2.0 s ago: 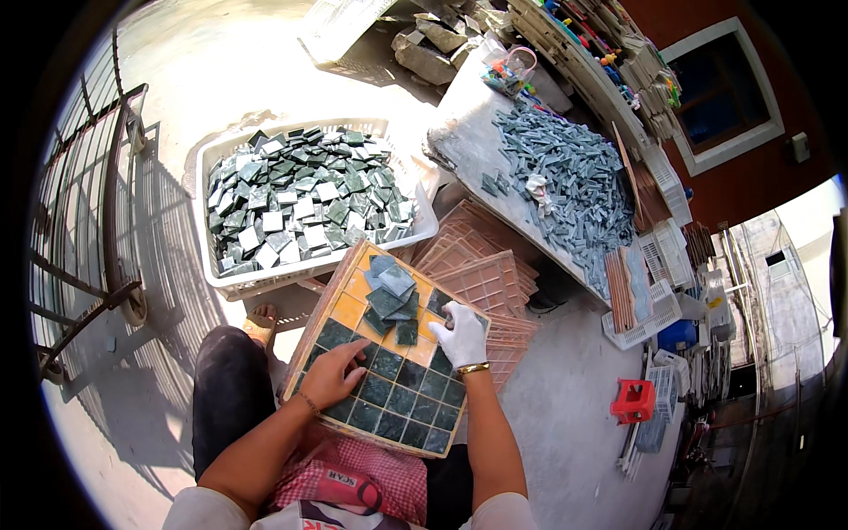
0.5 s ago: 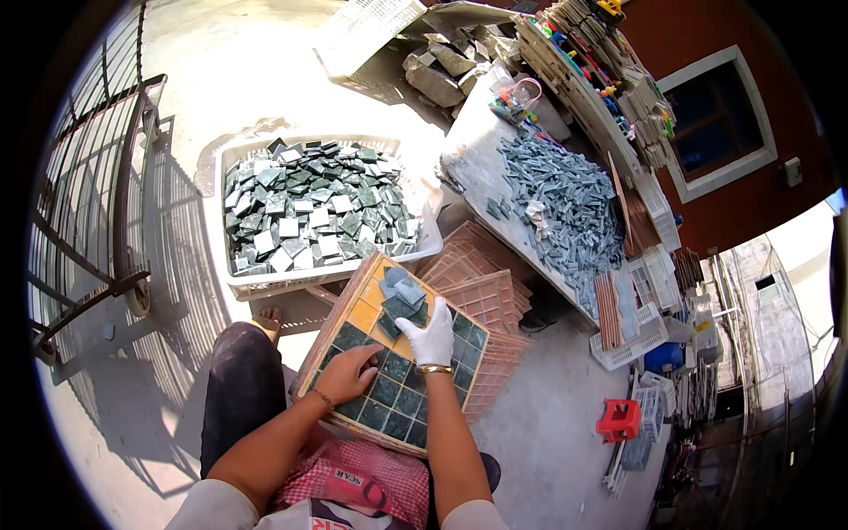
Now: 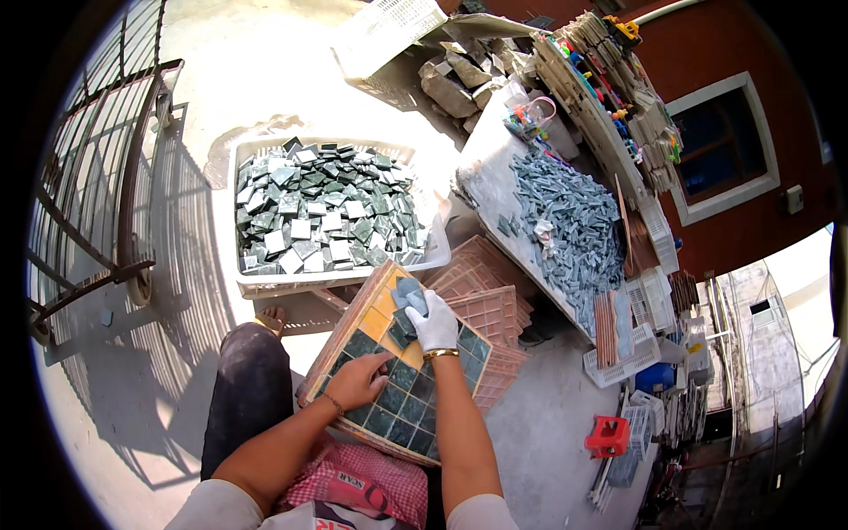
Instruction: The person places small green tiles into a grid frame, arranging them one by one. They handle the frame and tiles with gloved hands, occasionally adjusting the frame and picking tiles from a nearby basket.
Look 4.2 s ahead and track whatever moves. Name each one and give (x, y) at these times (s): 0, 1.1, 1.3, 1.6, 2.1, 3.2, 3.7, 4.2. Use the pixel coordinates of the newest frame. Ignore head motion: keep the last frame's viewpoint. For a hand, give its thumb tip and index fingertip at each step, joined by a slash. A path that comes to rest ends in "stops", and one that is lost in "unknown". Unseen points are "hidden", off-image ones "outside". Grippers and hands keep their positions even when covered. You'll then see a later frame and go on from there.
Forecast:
bunch of green tiles: (408, 305) (401, 323) (386, 365) (364, 397) (383, 404) (407, 424) (405, 422) (399, 407)
dark green square tile: hidden hidden hidden hidden (435, 411) (446, 350) stops
left hand: (383, 379)/(391, 357) (363, 346)/(374, 345) (365, 347)/(382, 350) (369, 370)/(386, 374) (381, 389)/(393, 384) (403, 410)/(414, 402) (403, 408)/(415, 400) (394, 401)/(402, 383)
right hand: (405, 312)/(425, 294) (390, 333)/(411, 307) (383, 367)/(406, 339) (345, 419)/(376, 380) (406, 411)/(445, 388) (439, 363)/(448, 342) (437, 350)/(450, 337) (400, 424)/(426, 402)

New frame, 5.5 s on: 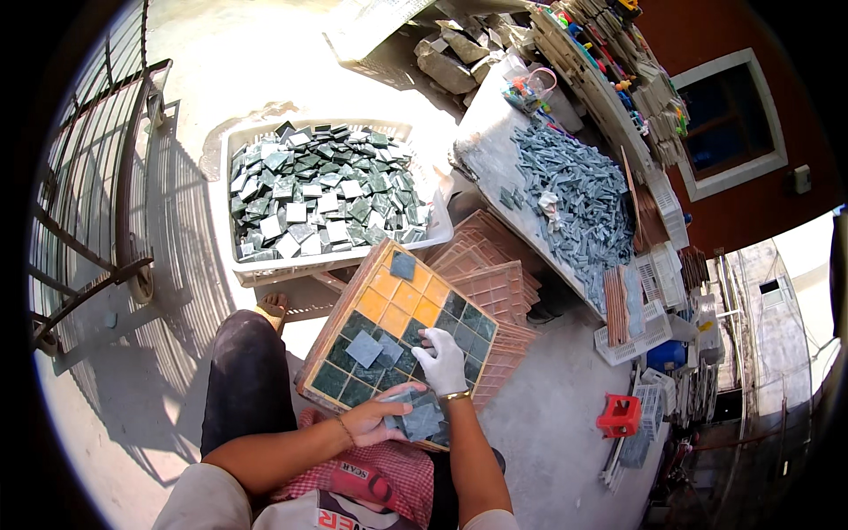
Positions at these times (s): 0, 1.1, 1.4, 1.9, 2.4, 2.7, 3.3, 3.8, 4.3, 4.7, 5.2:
bunch of green tiles: (417, 416) (419, 417) (422, 417) (417, 415) (417, 407) (418, 413) (416, 409) (414, 406) (415, 406) (403, 391) (404, 391)
blue-green square tile: (403, 266) (403, 266) (403, 266) (403, 266) (403, 266) (403, 266) (403, 266) (403, 266) (403, 266) (405, 269) (429, 278)
green tile with pale back: (364, 348) (364, 348) (364, 348) (364, 348) (364, 348) (365, 349) (440, 296) (441, 293) (440, 293) hidden hidden
gray-green square tile: (388, 348) (429, 311) stops
left hand: (409, 408)/(424, 390) (413, 407)/(428, 388) (414, 408)/(431, 390) (407, 406)/(425, 385) (404, 400)/(425, 379) (406, 404)/(427, 383) (403, 398)/(423, 378) (404, 398)/(420, 379) (402, 395)/(420, 377) (387, 382)/(408, 360) (389, 381)/(408, 361)
right hand: (412, 351)/(421, 332) (436, 312)/(438, 301) (430, 321)/(438, 310) (424, 310)/(426, 292) (431, 315)/(435, 312) (386, 357)/(400, 347) (456, 295)/(456, 284) (443, 293)/(451, 289) (438, 306)/(442, 298) (407, 285)/(416, 257) (440, 274)/(440, 264)

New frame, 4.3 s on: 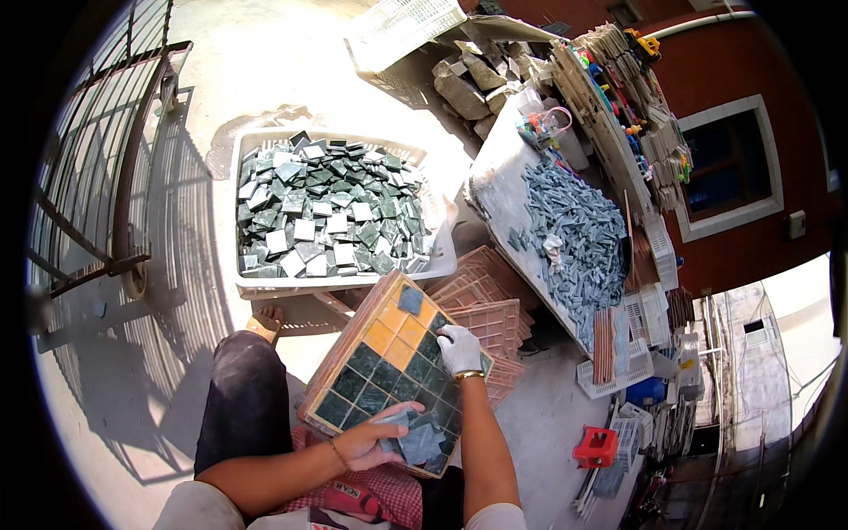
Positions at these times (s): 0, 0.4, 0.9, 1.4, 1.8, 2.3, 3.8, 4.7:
bunch of green tiles: (416, 439) (407, 425) (408, 424) (406, 423) (394, 407) (386, 399) (408, 415) (406, 433)
blue-green square tile: (411, 299) (411, 302) (431, 311) (422, 312) stops
dark green square tile: hidden hidden hidden hidden hidden (429, 406) (412, 331) (412, 331)
dark green square tile: hidden hidden hidden hidden hidden hidden (426, 415) (404, 354)
left hand: (406, 429)/(422, 411) (393, 416)/(412, 394) (395, 415)/(411, 395) (393, 414)/(410, 395) (382, 402)/(392, 379) (380, 398)/(386, 375) (397, 428)/(406, 396) (402, 440)/(416, 415)
right hand: (437, 338)/(441, 330) (409, 316)/(421, 289) (441, 307)/(442, 297) (428, 315)/(433, 306) (436, 373)/(440, 359) (424, 415)/(431, 395) (412, 425)/(434, 396) (414, 351)/(415, 341)

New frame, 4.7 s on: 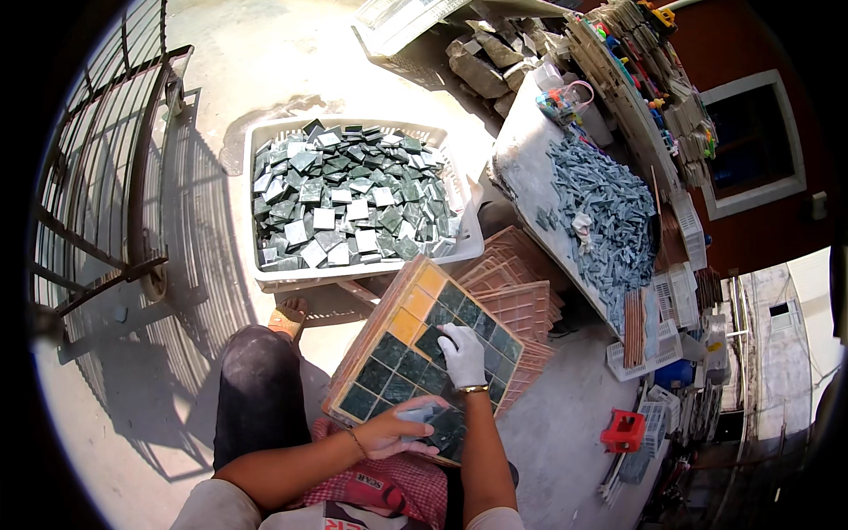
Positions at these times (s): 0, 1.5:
right hand: (443, 338)/(444, 327) (494, 372)/(493, 367)

